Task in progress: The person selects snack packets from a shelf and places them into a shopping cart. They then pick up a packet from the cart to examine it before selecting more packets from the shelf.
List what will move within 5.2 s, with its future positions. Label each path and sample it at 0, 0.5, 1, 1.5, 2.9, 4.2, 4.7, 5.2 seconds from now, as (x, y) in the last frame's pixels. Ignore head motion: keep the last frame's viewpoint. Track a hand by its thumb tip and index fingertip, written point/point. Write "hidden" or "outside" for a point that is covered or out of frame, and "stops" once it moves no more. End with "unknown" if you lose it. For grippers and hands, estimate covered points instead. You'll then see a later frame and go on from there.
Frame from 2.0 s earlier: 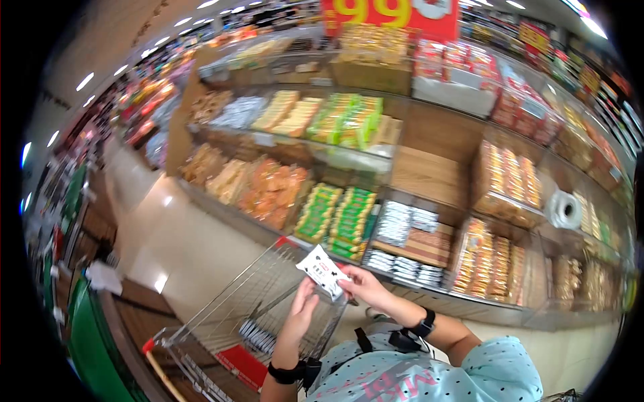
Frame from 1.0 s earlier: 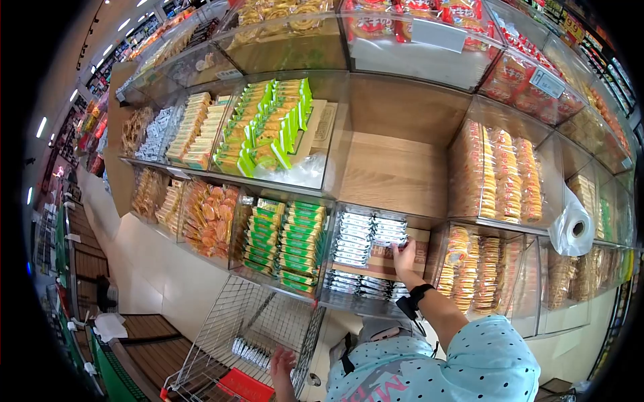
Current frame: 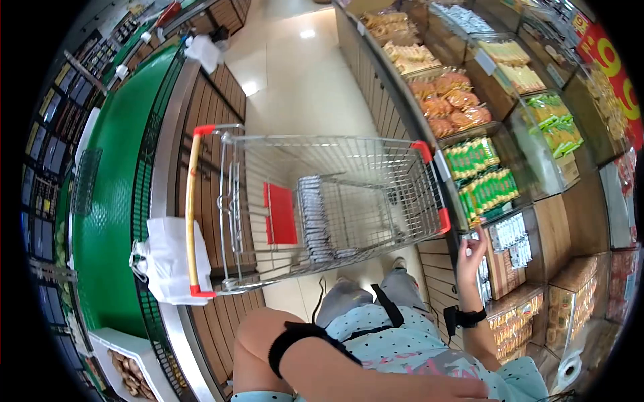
white cow-print snack packet: hidden (279, 191) (328, 208) (332, 216) (158, 367) outside outside outside
left hand: outside (260, 249)/(267, 231) (286, 258)/(286, 251) (287, 260)/(288, 253) (204, 317)/(203, 320) (220, 367)/(228, 356) (158, 350)/(180, 345) (174, 360)/(190, 358)
right hand: (465, 241)/(479, 228) (359, 230)/(360, 220) (348, 244)/(351, 240) (352, 247)/(351, 243) (234, 301)/(239, 307) (217, 359)/(228, 353) (199, 354)/(219, 352) (189, 358)/(203, 357)

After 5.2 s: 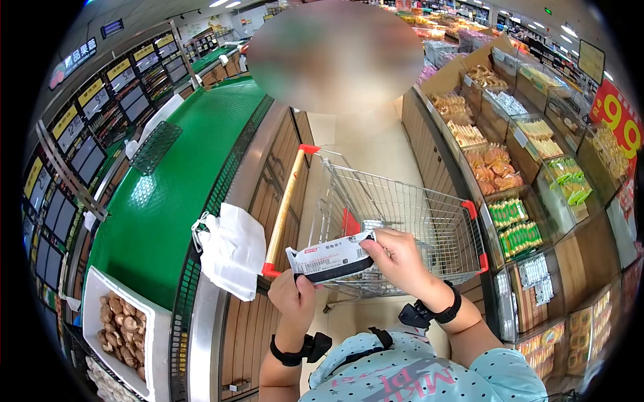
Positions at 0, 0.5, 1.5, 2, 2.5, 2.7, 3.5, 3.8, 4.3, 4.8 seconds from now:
white cow-print snack packet: (333, 258) (389, 250) (547, 290) (545, 288) (553, 282) (551, 282) hidden hidden hidden hidden
white cow-print snack packet: (393, 285) (393, 285) (393, 285) (393, 285) (393, 285) (393, 285) (393, 285) (393, 286) (395, 284) (382, 239)
left hand: (300, 273)/(314, 279) (366, 254)/(383, 251) (450, 267)/(450, 267) (462, 263)/(461, 264) (427, 272)/(426, 272) (404, 280)/(402, 275) (358, 266)/(357, 262) stops
right hand: (361, 243)/(371, 248) (384, 288)/(390, 287) (542, 301)/(546, 299) (540, 296)/(543, 295) (541, 287)/(546, 283) (516, 271)/(521, 264) (400, 266)/(400, 265) (401, 283)/(400, 284) (402, 285)/(401, 284) (386, 238)/(386, 238)

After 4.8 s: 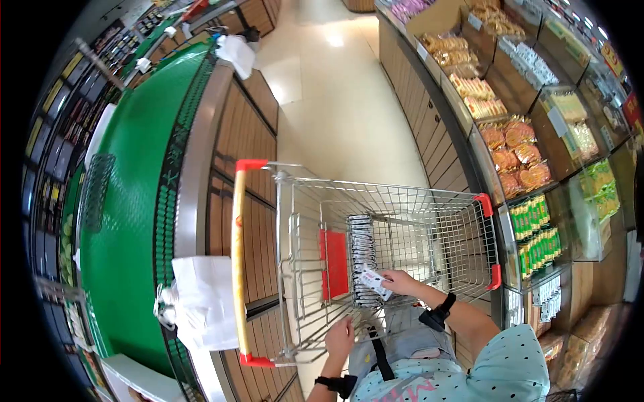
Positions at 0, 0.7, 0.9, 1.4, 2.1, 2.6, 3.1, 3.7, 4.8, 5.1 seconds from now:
white cow-print snack packet: (375, 282) outside outside outside outside outside outside outside (553, 327) (556, 317)
left hand: (350, 324)/(350, 319) outside outside outside outside outside outside outside (470, 350)/(468, 340) (483, 341)/(481, 335)
right hand: (381, 284)/(381, 277) outside outside outside outside outside outside outside (543, 331)/(546, 327) (546, 321)/(549, 319)

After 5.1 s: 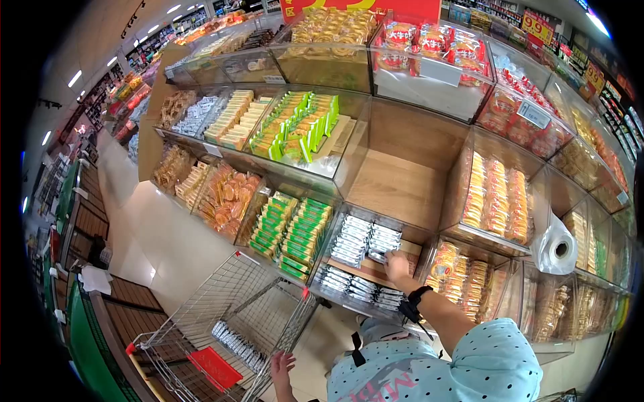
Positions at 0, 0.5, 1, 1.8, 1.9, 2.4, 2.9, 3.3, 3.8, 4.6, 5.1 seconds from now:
white cow-print snack packet: (380, 256) (379, 257) (368, 279) hidden hidden hidden hidden hidden hidden hidden hidden
white cow-print snack packet: hidden hidden hidden (206, 329) (206, 329) (212, 329) (203, 324) (198, 355) outside hidden hidden
left hand: (282, 357)/(282, 352) (278, 372)/(278, 365) (258, 401)/(257, 396) (224, 396)/(220, 393) (228, 395)/(224, 392) (224, 394)/(223, 392) (225, 394)/(223, 391) (226, 395)/(220, 390) outside unknown
right hand: (387, 263)/(388, 258) (385, 258)/(385, 252) (308, 333)/(305, 329) (217, 344)/(218, 342) (217, 334)/(217, 332) (219, 323)/(220, 322) (215, 325)/(214, 324) (207, 355)/(208, 351) outside unknown

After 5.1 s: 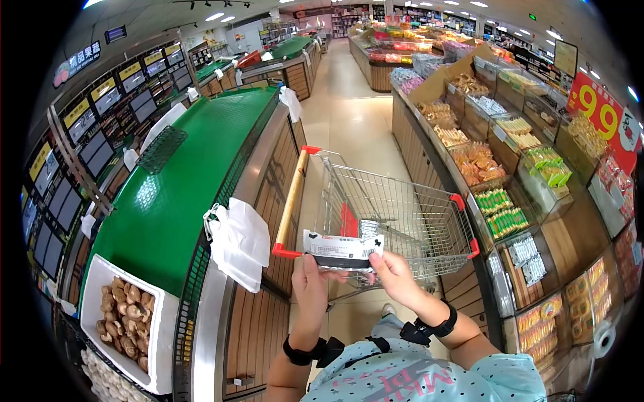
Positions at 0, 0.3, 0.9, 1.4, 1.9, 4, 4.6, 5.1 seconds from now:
white cow-print snack packet: (343, 252) (339, 262) (343, 280) (382, 278) (460, 259) hidden hidden hidden
left hand: (305, 255)/(327, 246) (306, 265)/(320, 266) (311, 280)/(321, 283) (360, 267)/(392, 272) (450, 270)/(451, 254) (363, 280)/(364, 277) (361, 243)/(362, 239) (361, 241)/(360, 238)
right hand: (370, 257)/(363, 267) (369, 259)/(371, 267) (371, 279)/(370, 285) (389, 303)/(389, 300) (467, 269)/(461, 265) (441, 267)/(444, 262) (393, 221)/(394, 222) (375, 218)/(373, 216)

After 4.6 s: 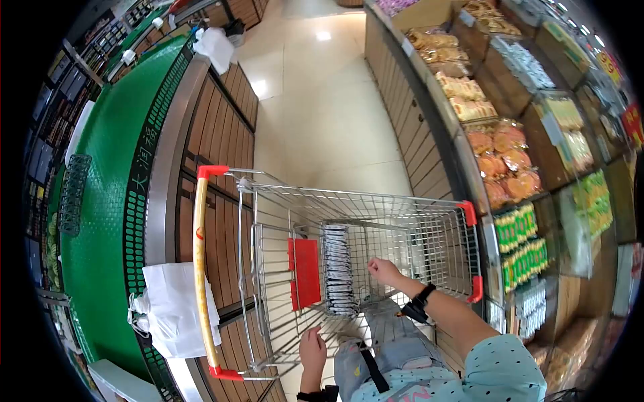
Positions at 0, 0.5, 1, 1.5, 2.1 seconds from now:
white cow-print snack packet: (335, 227) (331, 220) (342, 222) (339, 277) outside
left hand: (319, 337)/(319, 329) (318, 332)/(317, 323) (320, 333)/(319, 325) (326, 339)/(327, 334) outside
right hand: (368, 269)/(369, 266) (344, 227)/(341, 221) (349, 232)/(351, 227) (349, 287)/(347, 281) outside

